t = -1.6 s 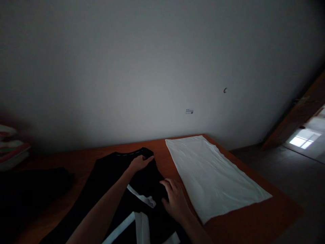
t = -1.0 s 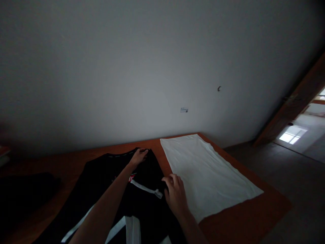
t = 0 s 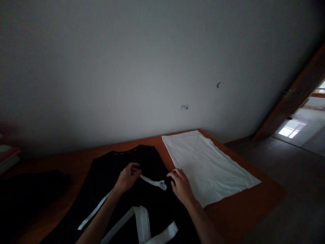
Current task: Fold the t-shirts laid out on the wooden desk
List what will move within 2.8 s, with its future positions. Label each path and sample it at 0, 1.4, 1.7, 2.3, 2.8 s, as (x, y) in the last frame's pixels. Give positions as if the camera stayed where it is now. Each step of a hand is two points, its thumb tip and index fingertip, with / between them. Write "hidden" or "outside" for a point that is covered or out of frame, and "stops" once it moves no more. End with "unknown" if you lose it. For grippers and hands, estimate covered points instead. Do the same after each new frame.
black t-shirt with white trim: (132, 201) (128, 209) (130, 210) (128, 207) (127, 209)
left hand: (140, 170)/(139, 166) (147, 189)/(151, 181) (144, 184)/(148, 179) (135, 178)/(141, 175) (131, 180)/(140, 176)
right hand: (175, 182)/(166, 177) (159, 196)/(161, 185) (162, 191)/(160, 191) (156, 173)/(155, 175) (141, 161)/(145, 153)

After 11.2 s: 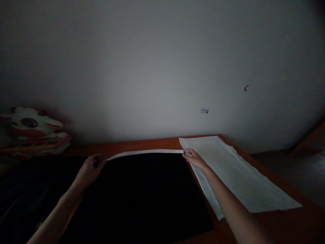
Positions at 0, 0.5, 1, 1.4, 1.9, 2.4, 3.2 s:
left hand: (107, 158)/(102, 158) (124, 220)/(125, 196) (120, 230)/(126, 208) (146, 181)/(147, 170) (146, 182)/(148, 173) (146, 182)/(148, 173) (144, 181)/(147, 176)
right hand: (182, 154)/(183, 150) (174, 197)/(173, 181) (174, 202)/(174, 190) (149, 178)/(147, 167) (150, 178)/(147, 171) (150, 178)/(147, 172) (151, 179)/(147, 175)

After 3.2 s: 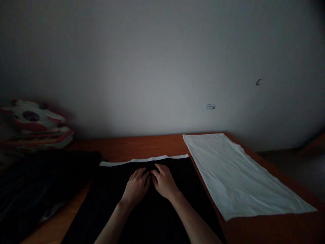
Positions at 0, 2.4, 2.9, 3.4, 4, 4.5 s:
black t-shirt with white trim: (146, 201) (152, 200) (171, 180) (230, 162) (231, 166) (231, 166)
right hand: (154, 176)/(150, 172) (180, 183)/(181, 176) (213, 206)/(211, 202) (272, 166)/(281, 166) (222, 190)/(221, 178) (181, 185)/(179, 174)

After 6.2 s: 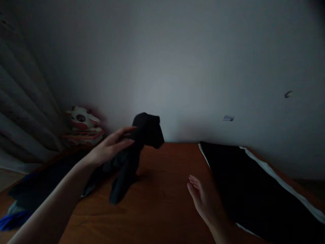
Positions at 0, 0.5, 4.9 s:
dark jacket with shiny lining: (129, 156) (153, 182) (163, 193)
left hand: (130, 138)/(132, 132) (138, 169)/(132, 168) (124, 164)/(116, 157)
right hand: (190, 184)/(189, 177) (178, 197)/(187, 173) (198, 175)/(199, 164)

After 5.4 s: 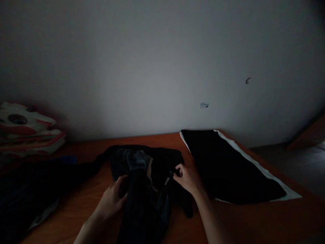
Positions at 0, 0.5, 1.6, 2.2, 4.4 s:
dark jacket with shiny lining: (147, 190) (139, 189) (139, 193) (141, 191) (148, 204)
left hand: (129, 190)/(129, 178) (86, 174)/(84, 170) (98, 177)/(104, 184) (116, 185)/(111, 188) unknown
right hand: (175, 174)/(175, 171) (182, 160)/(185, 156) (196, 156)/(204, 151) (165, 185)/(172, 164) (205, 207)/(199, 206)

